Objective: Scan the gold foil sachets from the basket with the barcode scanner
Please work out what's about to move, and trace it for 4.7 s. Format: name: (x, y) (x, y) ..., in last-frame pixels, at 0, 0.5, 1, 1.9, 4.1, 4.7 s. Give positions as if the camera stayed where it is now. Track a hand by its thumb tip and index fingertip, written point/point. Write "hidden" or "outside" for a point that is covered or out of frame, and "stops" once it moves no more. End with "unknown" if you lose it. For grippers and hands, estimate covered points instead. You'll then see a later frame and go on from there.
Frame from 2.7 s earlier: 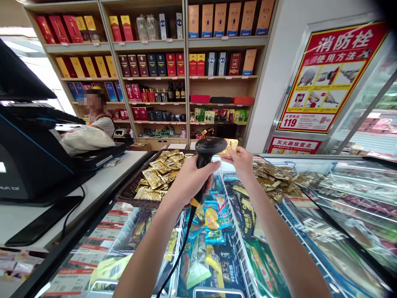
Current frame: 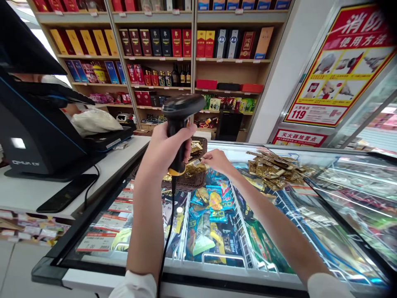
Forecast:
black handheld barcode scanner: (179, 126) (205, 132) (222, 141) (226, 142) (177, 127) (218, 139)
gold foil sachet: (195, 165) (219, 150) (239, 136) (242, 132) hidden hidden
left hand: (200, 129)/(192, 135) (222, 133)/(214, 142) (237, 146)/(228, 150) (243, 148)/(231, 153) (197, 130)/(193, 134) (235, 142)/(226, 148)
right hand: (202, 161)/(202, 161) (224, 150)/(228, 151) (244, 133)/(244, 136) (247, 131)/(248, 135) unknown

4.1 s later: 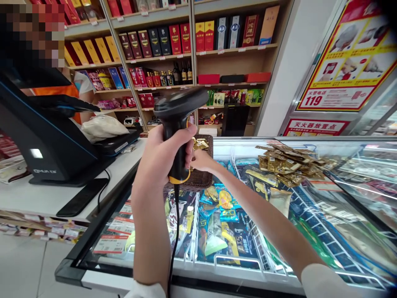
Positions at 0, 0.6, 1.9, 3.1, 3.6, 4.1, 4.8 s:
black handheld barcode scanner: (176, 127) (223, 136) (223, 136) (223, 135) (224, 137) (209, 131) (219, 133)
gold foil sachet: hidden hidden hidden hidden (166, 163) (206, 139) (253, 111)
left hand: (198, 129)/(194, 133) (242, 139)/(232, 145) (242, 139)/(231, 144) (244, 136)/(232, 149) (243, 138)/(236, 147) (231, 132)/(221, 147) (238, 134)/(227, 143)

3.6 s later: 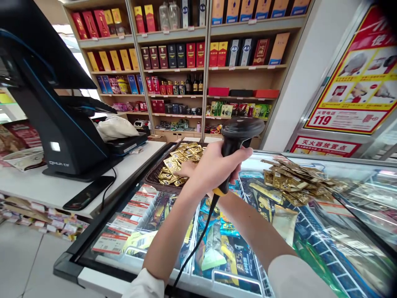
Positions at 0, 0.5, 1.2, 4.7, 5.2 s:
black handheld barcode scanner: (234, 147) (222, 141) (230, 143) hidden (197, 130)
gold foil sachet: (174, 167) (215, 148) (262, 125) hidden hidden
left hand: (253, 150)/(245, 158) (242, 144)/(231, 156) (247, 146)/(236, 154) unknown

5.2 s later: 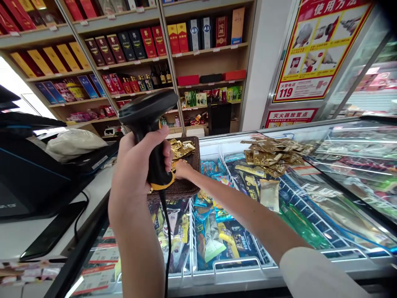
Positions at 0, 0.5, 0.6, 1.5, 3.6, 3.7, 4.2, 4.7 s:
black handheld barcode scanner: (150, 132) (165, 133) (169, 134) (194, 138) (202, 146) (202, 145) (177, 138) (178, 136)
gold foil sachet: hidden hidden (192, 175) (217, 123) hidden hidden hidden hidden
left hand: (171, 131)/(168, 138) (188, 133)/(181, 145) (192, 132)/(185, 144) (213, 134)/(205, 147) (223, 145)/(214, 158) (222, 144)/(212, 159) (198, 133)/(192, 150) (201, 132)/(193, 144)

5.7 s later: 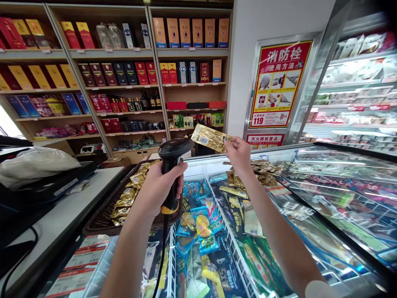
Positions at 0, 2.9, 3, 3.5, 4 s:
black handheld barcode scanner: (172, 166) (163, 172) (155, 170) (170, 171) (181, 167)
gold foil sachet: hidden (179, 205) (187, 203) (204, 158) (217, 144)
left hand: (191, 164)/(183, 171) (186, 173)/(174, 191) (179, 171)/(171, 186) (191, 167)/(182, 176) (200, 167)/(191, 176)
right hand: (225, 141)/(224, 142) (185, 190)/(188, 195) (194, 197)/(198, 193) (211, 156)/(217, 158) (228, 143)/(233, 147)

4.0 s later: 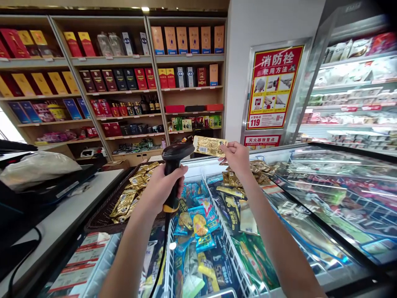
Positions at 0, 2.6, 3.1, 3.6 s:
black handheld barcode scanner: (174, 167) (156, 170) (164, 170) (161, 170)
left hand: (190, 167)/(183, 175) (174, 174)/(172, 181) (179, 175)/(173, 183) (176, 169)/(173, 177)

